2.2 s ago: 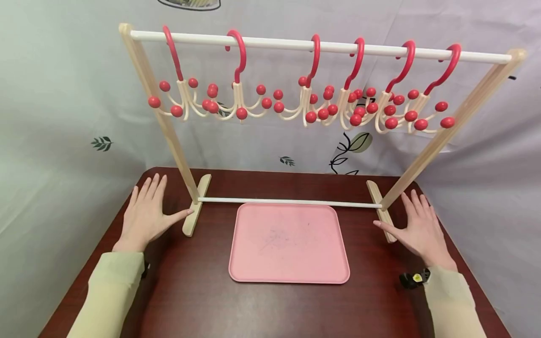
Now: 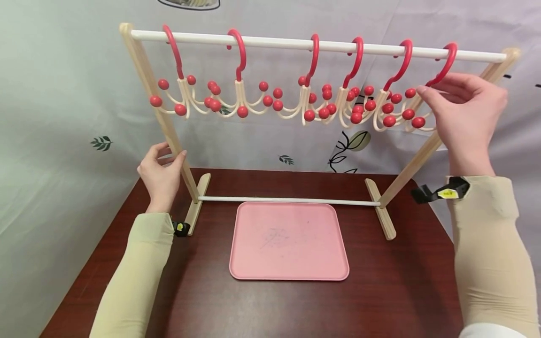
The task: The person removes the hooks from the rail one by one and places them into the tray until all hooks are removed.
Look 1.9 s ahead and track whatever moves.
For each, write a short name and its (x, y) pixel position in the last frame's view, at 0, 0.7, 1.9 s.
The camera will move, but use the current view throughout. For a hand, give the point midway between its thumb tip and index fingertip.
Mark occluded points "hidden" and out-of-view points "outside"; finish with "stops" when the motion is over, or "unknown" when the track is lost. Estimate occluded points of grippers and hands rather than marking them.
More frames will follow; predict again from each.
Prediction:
red and cream multi-prong hook: (423, 95) (425, 94) (442, 88)
right hand: (430, 79) (441, 70) (462, 63)

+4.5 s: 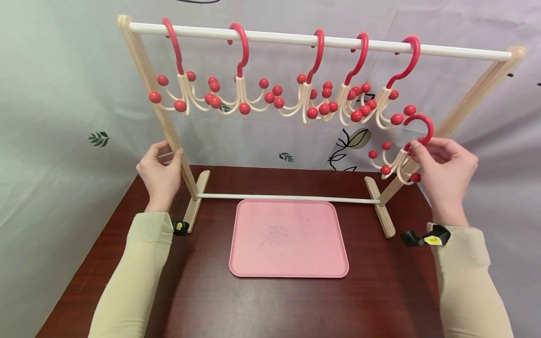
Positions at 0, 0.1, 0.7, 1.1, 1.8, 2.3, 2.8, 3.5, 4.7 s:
red and cream multi-prong hook: (403, 153) (395, 159) (356, 178) (321, 199) (287, 216) (271, 217) (259, 211) stops
right hand: (417, 141) (408, 147) (363, 170) (323, 192) (287, 208) (270, 208) (257, 203) (254, 202) (273, 204)

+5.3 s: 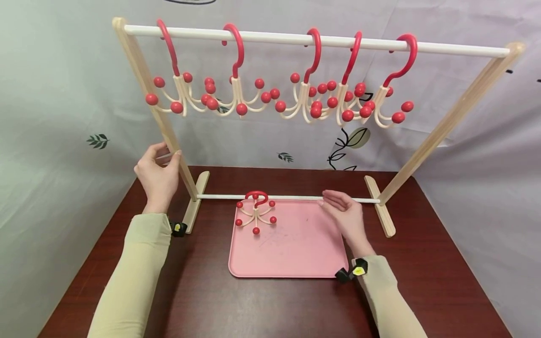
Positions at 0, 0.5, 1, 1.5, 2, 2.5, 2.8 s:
right hand: (320, 197) (362, 176) (407, 144) (406, 102) (403, 66) (403, 59) (405, 58)

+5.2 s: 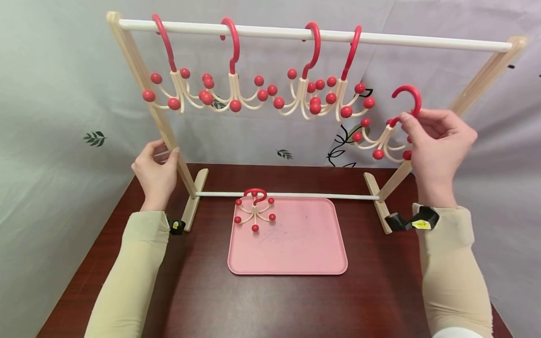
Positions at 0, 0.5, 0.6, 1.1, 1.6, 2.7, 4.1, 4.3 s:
red and cream multi-prong hook: (389, 129) (345, 159) (338, 163) (314, 185) (296, 202) (281, 209) stops
right hand: (410, 110) (355, 145) (347, 150) (318, 172) (297, 191) (283, 200) (334, 166) (356, 149)

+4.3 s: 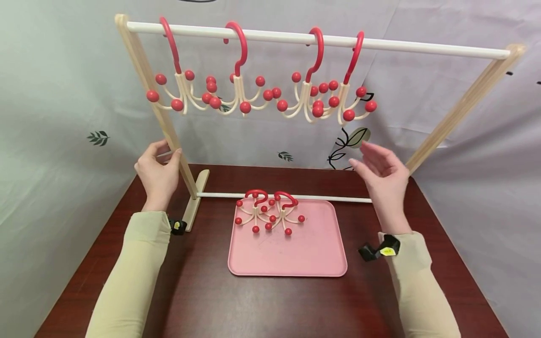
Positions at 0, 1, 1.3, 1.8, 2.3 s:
right hand: (357, 152) (378, 96) (371, 77) (352, 62) (349, 61)

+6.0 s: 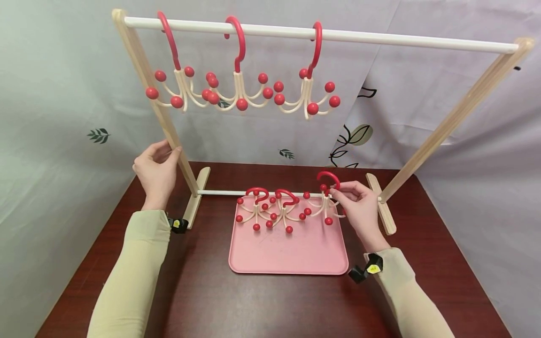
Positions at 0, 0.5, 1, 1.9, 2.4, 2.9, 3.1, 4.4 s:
red and cream multi-prong hook: (325, 198) (320, 209) stops
right hand: (332, 189) (324, 200) (325, 203) (330, 203) (335, 190) (331, 172) (331, 159) (325, 62)

